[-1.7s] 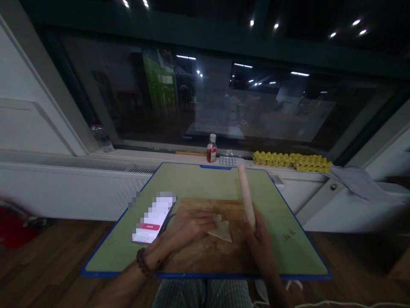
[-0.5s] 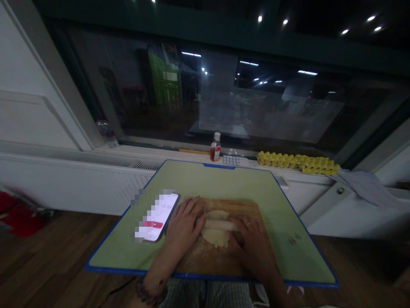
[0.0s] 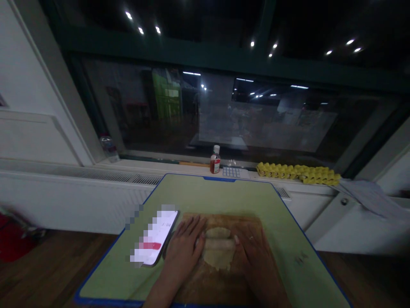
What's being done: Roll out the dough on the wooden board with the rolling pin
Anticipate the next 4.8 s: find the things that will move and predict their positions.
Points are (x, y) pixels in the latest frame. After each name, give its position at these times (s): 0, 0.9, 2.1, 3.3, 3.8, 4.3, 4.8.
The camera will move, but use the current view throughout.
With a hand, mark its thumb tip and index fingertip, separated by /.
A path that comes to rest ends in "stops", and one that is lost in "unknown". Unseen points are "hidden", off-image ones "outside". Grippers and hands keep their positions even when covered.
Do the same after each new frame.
wooden rolling pin: (220, 245) (221, 254) (224, 270) (219, 252) (219, 247) stops
left hand: (201, 236)/(207, 220) (191, 229)/(196, 218) (191, 257)/(199, 239) (216, 251)/(218, 231) (214, 245)/(220, 232) (215, 246)/(221, 235) (214, 252)/(219, 232)
right hand: (240, 244)/(232, 228) (253, 236)/(247, 223) (258, 260)/(250, 242) (223, 255)/(220, 234) (224, 246)/(218, 234) (224, 247)/(217, 236) (224, 252)/(221, 234)

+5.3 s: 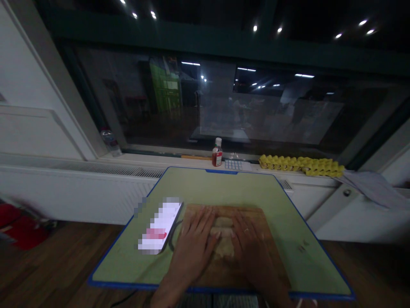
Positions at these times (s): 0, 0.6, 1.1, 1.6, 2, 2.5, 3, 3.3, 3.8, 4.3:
wooden rolling pin: (223, 232) (223, 244) (222, 227) (223, 241) (222, 227) (223, 246) (222, 236) (223, 247) (224, 233) (224, 245)
left hand: (216, 235)/(216, 214) (212, 270)/(215, 241) (218, 232)/(214, 212) (214, 264)/(215, 234) (218, 232)/(215, 211) (212, 279)/(216, 247) (219, 256)/(217, 226) (210, 282)/(216, 253) (221, 246)/(218, 218) (216, 277)/(217, 244)
right hand: (235, 236)/(231, 218) (236, 262)/(235, 237) (232, 225)/(230, 213) (235, 253)/(235, 230) (231, 224)/(231, 211) (234, 269)/(235, 243) (230, 249)/(234, 226) (233, 275)/(238, 248) (230, 242)/(233, 222) (231, 270)/(235, 243)

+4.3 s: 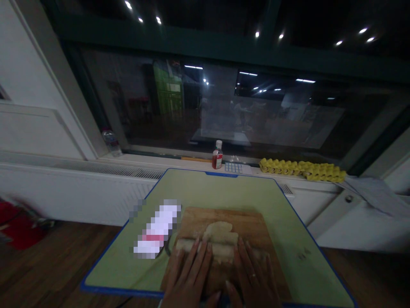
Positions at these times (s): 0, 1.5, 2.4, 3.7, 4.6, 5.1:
wooden rolling pin: (222, 251) (222, 248) (221, 255) (220, 263) (220, 258) (219, 264)
left hand: (213, 285)/(215, 250) (203, 224)/(204, 209) (203, 231)/(210, 214) (205, 248)/(208, 228) (205, 273)/(213, 248) (205, 273)/(213, 257)
right hand: (229, 277)/(233, 248) (249, 232)/(243, 221) (246, 241)/(240, 227) (233, 279)/(235, 251) (221, 264)/(225, 238) (222, 271)/(221, 252)

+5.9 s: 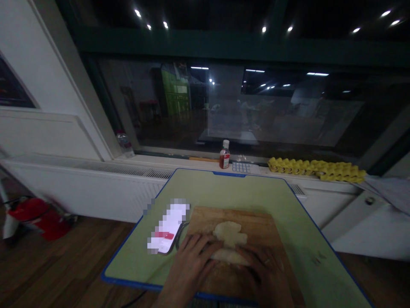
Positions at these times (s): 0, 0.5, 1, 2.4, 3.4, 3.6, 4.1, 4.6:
wooden rolling pin: (230, 256) (233, 252) (231, 242) (230, 240) (231, 228) (231, 226) (231, 220) (231, 224)
left hand: (213, 256)/(223, 246) (227, 259)/(228, 232) (224, 247)/(225, 223) (224, 262)/(227, 235) (226, 247)/(227, 222) (227, 243)/(228, 218) (228, 233)/(224, 212) (224, 240)/(224, 219)
right hand: (243, 264)/(236, 250) (241, 257)/(237, 236) (243, 249)/(242, 229) (233, 260)/(240, 232) (231, 252)/(235, 226) (233, 250)/(237, 227) (234, 230)/(237, 213) (236, 239)/(237, 220)

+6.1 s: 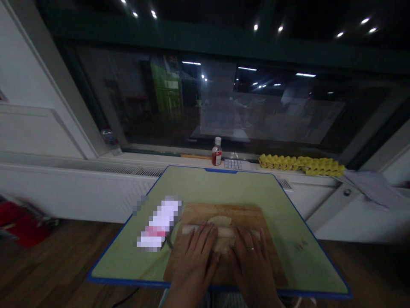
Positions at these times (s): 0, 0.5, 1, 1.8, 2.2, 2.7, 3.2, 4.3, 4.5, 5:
wooden rolling pin: (223, 232) (223, 234) (223, 239) (223, 245) (222, 244) (222, 243) (220, 233) (220, 237) (221, 247) (220, 230)
left hand: (215, 252)/(217, 231) (214, 259)/(217, 233) (213, 263)/(218, 236) (212, 272)/(218, 244) (208, 270)/(214, 241) (197, 256)/(196, 229) (203, 240)/(199, 214) (207, 252)/(202, 221) (205, 278)/(200, 240) (209, 235)/(204, 212)
right hand: (231, 248)/(232, 230) (238, 247)/(231, 235) (239, 254)/(229, 241) (228, 256)/(220, 244) (236, 259)/(226, 242) (249, 260)/(249, 234) (247, 235)/(242, 221) (245, 240)/(240, 225) (248, 257)/(242, 236) (243, 227)/(237, 219)

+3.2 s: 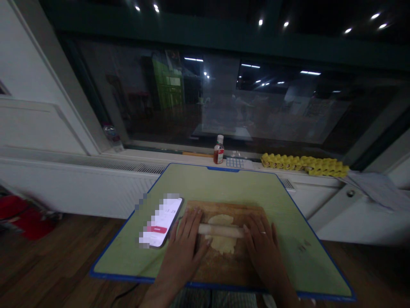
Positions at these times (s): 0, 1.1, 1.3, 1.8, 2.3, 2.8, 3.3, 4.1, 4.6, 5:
wooden rolling pin: (222, 231) (222, 236) (222, 245) (222, 229) (222, 239) (223, 238) (223, 251) (222, 246) (221, 248) (221, 257)
left hand: (205, 238)/(201, 212) (209, 250)/(204, 220) (206, 276)/(202, 238) (211, 233)/(205, 210) (209, 254)/(203, 223) (209, 251)/(205, 221) (206, 280)/(205, 243) (214, 252)/(211, 223) (212, 256)/(211, 231) (211, 271)/(210, 240)
right hand: (248, 234)/(244, 220) (246, 239)/(242, 224) (250, 256)/(244, 235) (245, 226)/(239, 218) (245, 246)/(244, 225) (244, 243)/(241, 225) (245, 264)/(242, 241) (241, 248)/(239, 231) (241, 248)/(240, 230) (239, 258)/(243, 236)

